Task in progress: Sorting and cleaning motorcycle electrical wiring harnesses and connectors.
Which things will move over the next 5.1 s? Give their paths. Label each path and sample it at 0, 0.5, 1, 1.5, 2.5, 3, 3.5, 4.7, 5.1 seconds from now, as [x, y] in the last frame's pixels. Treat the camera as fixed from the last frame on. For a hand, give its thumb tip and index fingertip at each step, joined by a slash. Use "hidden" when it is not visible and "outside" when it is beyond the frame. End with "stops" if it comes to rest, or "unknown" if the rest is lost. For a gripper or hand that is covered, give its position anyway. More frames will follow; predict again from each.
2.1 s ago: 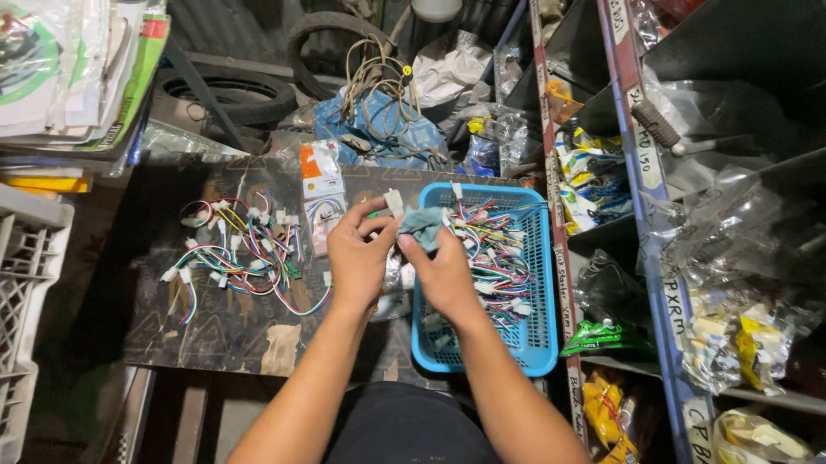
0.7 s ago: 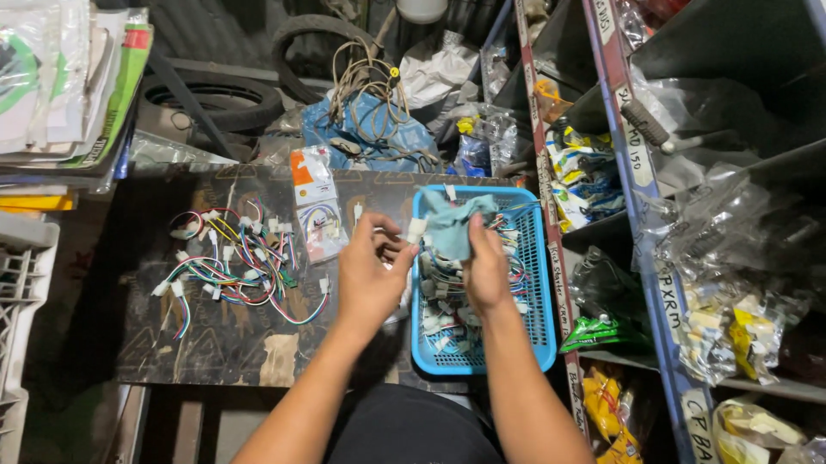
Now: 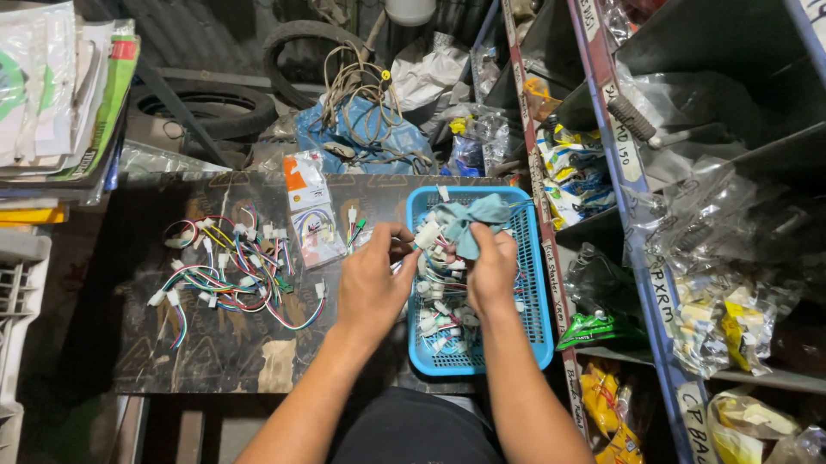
teal cleaning cloth: [472, 220] [450, 231] [474, 236] [438, 251] [537, 282] [475, 279] [365, 267] [412, 246] [459, 265]
wire harness with large white connector: [419, 242] [421, 251] [421, 246] [417, 260] [487, 266] hidden hidden hidden hidden
wire harness with green connector: [359, 229] [359, 229] [359, 229] [359, 229] [359, 229] [359, 229] [359, 229] [382, 227] [439, 240]
left hand: [413, 256]/[406, 241] [416, 253]/[419, 250] [415, 261]/[414, 257] [406, 270]/[415, 269] [471, 261]/[467, 263] [418, 287]/[423, 282] [344, 267]/[346, 263] [370, 225]/[370, 211] [429, 255]/[429, 236]
right hand: [471, 219]/[466, 234] [437, 238]/[441, 241] [455, 244]/[462, 220] [428, 258]/[433, 232] [526, 262]/[523, 258] [477, 265]/[468, 251] [373, 272]/[361, 243] [405, 236]/[397, 227] [468, 235]/[458, 235]

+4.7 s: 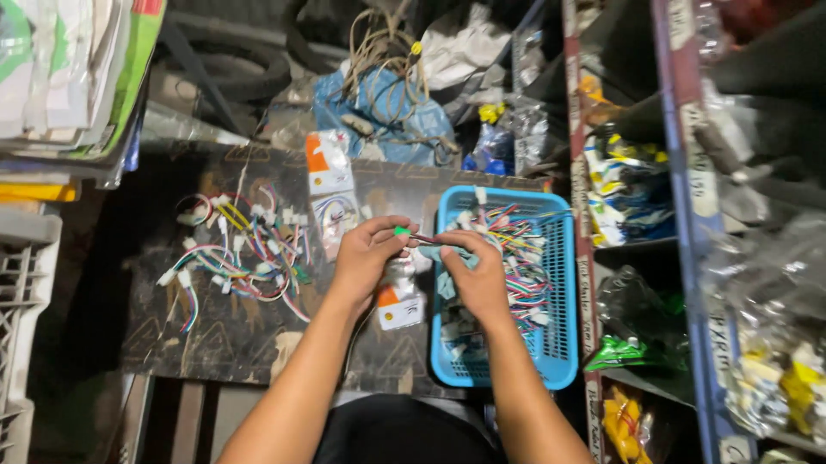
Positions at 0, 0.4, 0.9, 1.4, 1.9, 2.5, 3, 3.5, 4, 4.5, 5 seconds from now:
teal cleaning cloth: [452, 264] [505, 294] [522, 321] [514, 325] [515, 317] [516, 297] [553, 258] [524, 286] [539, 286] [531, 299] [589, 270]
wire harness with green connector: [418, 237] [484, 263] [496, 289] [491, 288] [493, 285] [500, 278] [511, 287] [507, 288] [509, 276] [508, 281] [499, 280]
left hand: [407, 237]/[407, 220] [477, 282]/[478, 261] [494, 307]/[488, 298] [488, 307]/[480, 296] [493, 306]/[489, 291] [494, 296]/[474, 259] [523, 319]/[511, 295] [509, 301]/[497, 286] [496, 289]/[476, 275] [495, 298]/[478, 282] [488, 299]/[471, 283]
right hand: [445, 252]/[436, 241] [520, 264]/[507, 260] [527, 288]/[514, 291] [502, 295]/[501, 302] [505, 285]/[506, 296] [507, 291]/[495, 274] [564, 248]/[557, 258] [523, 282]/[512, 271] [539, 282]/[532, 273] [514, 300]/[514, 309] [588, 260]/[586, 269]

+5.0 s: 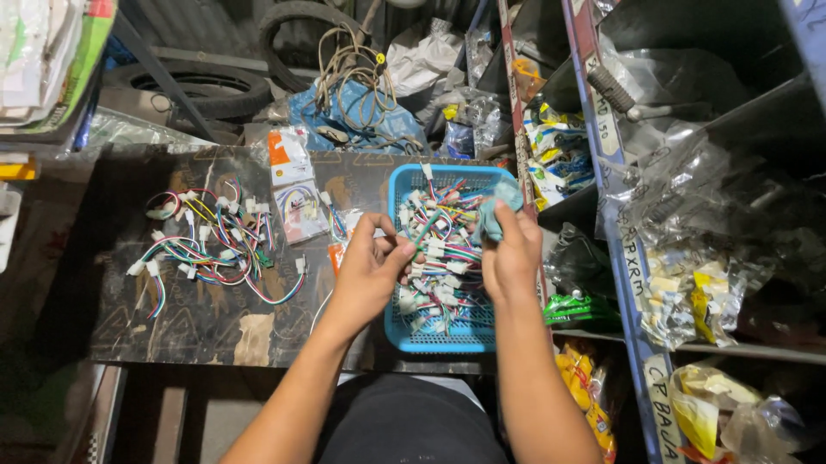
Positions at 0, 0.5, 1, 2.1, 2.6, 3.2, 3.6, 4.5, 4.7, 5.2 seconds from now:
teal cleaning cloth: [499, 210] [443, 236] [473, 215] [447, 230] [441, 232] [473, 209] [454, 234] [532, 201] [478, 219] [483, 235]
wire harness with green connector: [425, 232] [428, 233] [423, 235] [432, 224] [427, 226] [437, 224] [436, 228] [431, 230] [448, 226] [461, 261]
left hand: [410, 246]/[394, 232] [424, 253]/[406, 236] [425, 253]/[404, 245] [418, 241]/[421, 230] [414, 247]/[418, 228] [434, 245]/[414, 233] [427, 254]/[423, 225] [433, 251]/[424, 236] [441, 239]/[442, 221] [444, 273]/[445, 263]
right hand: [498, 201]/[497, 210] [425, 243]/[427, 255] [461, 217]/[460, 221] [438, 223]/[439, 237] [427, 236]/[429, 244] [468, 208]/[467, 206] [435, 238]/[440, 253] [524, 196]/[524, 201] [477, 215]/[469, 206] [466, 236]/[472, 233]

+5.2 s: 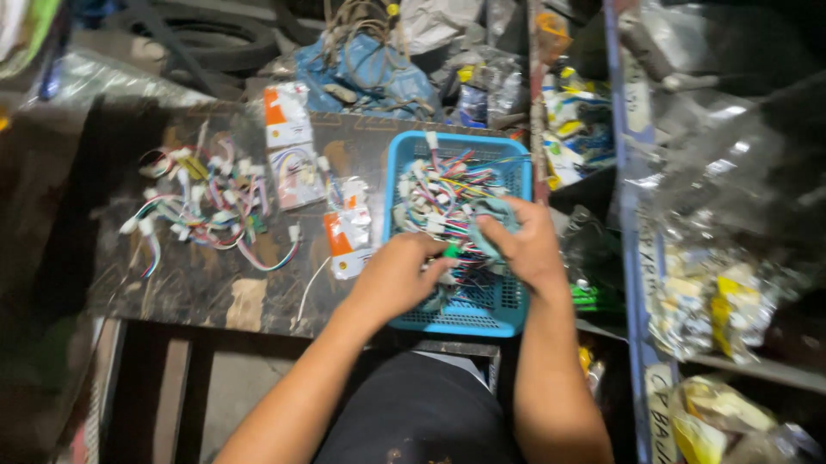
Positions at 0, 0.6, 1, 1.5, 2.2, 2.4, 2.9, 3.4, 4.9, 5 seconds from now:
teal cleaning cloth: [492, 226] [428, 228] [313, 220] [284, 206] [321, 226] [391, 217] [446, 222] [447, 199] [411, 189] [423, 192]
wire harness with green connector: [465, 253] [426, 280] stops
multicolored wire harness with white connectors: hidden hidden [259, 199] [250, 199] [287, 220] [332, 214] [407, 200] [399, 169] [373, 202] [381, 200]
left hand: [445, 265]/[448, 254] [333, 266]/[338, 265] [267, 247]/[271, 240] [244, 224]/[255, 226] [277, 198]/[286, 196] [304, 215]/[314, 202] [366, 214]/[382, 211] [375, 199]/[380, 185] [371, 214]/[359, 190] [381, 216]/[365, 201]
right hand: [473, 225]/[479, 222] [425, 229]/[434, 231] [315, 230]/[301, 213] [272, 213]/[294, 212] [311, 247]/[316, 245] [373, 219]/[382, 226] [434, 204]/[427, 210] [476, 181]/[459, 164] [399, 193]/[396, 189] [410, 187]/[406, 183]

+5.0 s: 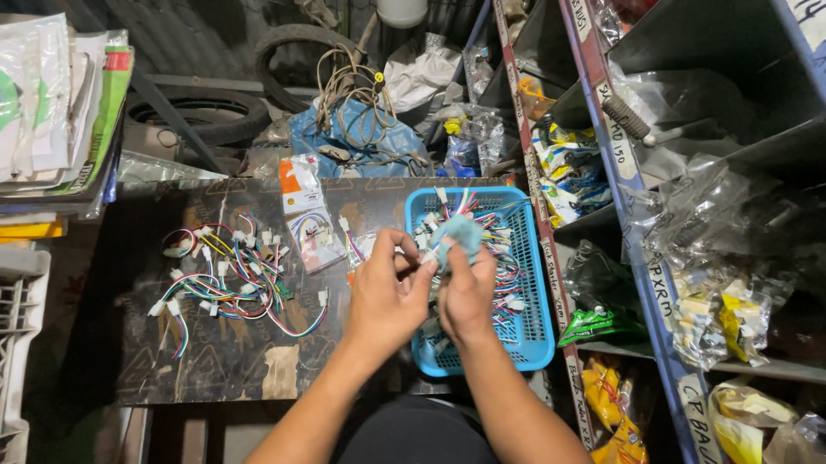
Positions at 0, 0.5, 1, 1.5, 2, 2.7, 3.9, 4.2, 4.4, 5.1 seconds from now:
teal cleaning cloth: [458, 240] [529, 219] [504, 225] [463, 241] [515, 228] [531, 233] [527, 274] [514, 293] [487, 268] [367, 239]
multicolored wire harness with white connectors: [431, 254] [455, 229] [466, 252] [457, 223] [479, 235] [469, 234] [489, 291] [478, 293] hidden hidden
left hand: [429, 267]/[415, 256] [430, 266]/[413, 251] [446, 272]/[425, 273] [431, 255]/[428, 249] [452, 254]/[451, 237] [451, 258]/[455, 256] [464, 292]/[467, 293] [445, 308]/[442, 299] [420, 307]/[422, 299] [305, 319]/[311, 315]
right hand: [447, 238]/[443, 234] [532, 214]/[528, 207] [499, 222]/[496, 214] [453, 239]/[448, 256] [500, 223]/[499, 224] [531, 224]/[527, 221] [513, 294]/[513, 283] [508, 309]/[511, 298] [484, 288]/[485, 254] [364, 249]/[377, 241]

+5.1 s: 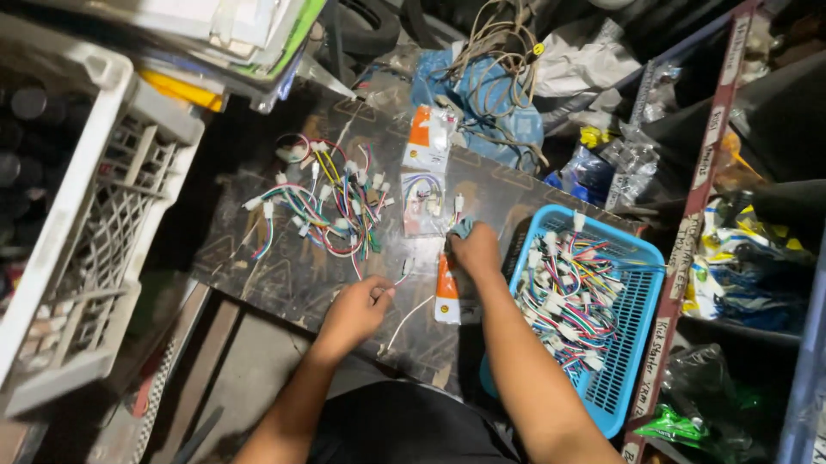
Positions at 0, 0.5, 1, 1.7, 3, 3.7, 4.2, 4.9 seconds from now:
teal cleaning cloth: [461, 229] [473, 253] [663, 311] [619, 336] [659, 342] [649, 317] [665, 307] [594, 346]
multicolored wire harness with white connectors: [457, 217] [442, 246] [574, 311] [630, 349] [656, 357] [649, 348] [651, 345] [608, 325]
left hand: [387, 298]/[392, 293] [413, 257]/[415, 233] [528, 285]/[536, 288] [594, 350]/[592, 311] [607, 352]/[603, 344] [602, 349]/[596, 345] [581, 334]/[580, 331] [582, 315]/[575, 312]
right hand: [454, 239]/[468, 235] [463, 265]/[468, 263] [655, 296]/[654, 302] [610, 325]/[601, 324] [660, 321]/[670, 318] [662, 303]/[669, 298] [685, 297]/[699, 287] [552, 339]/[557, 332]

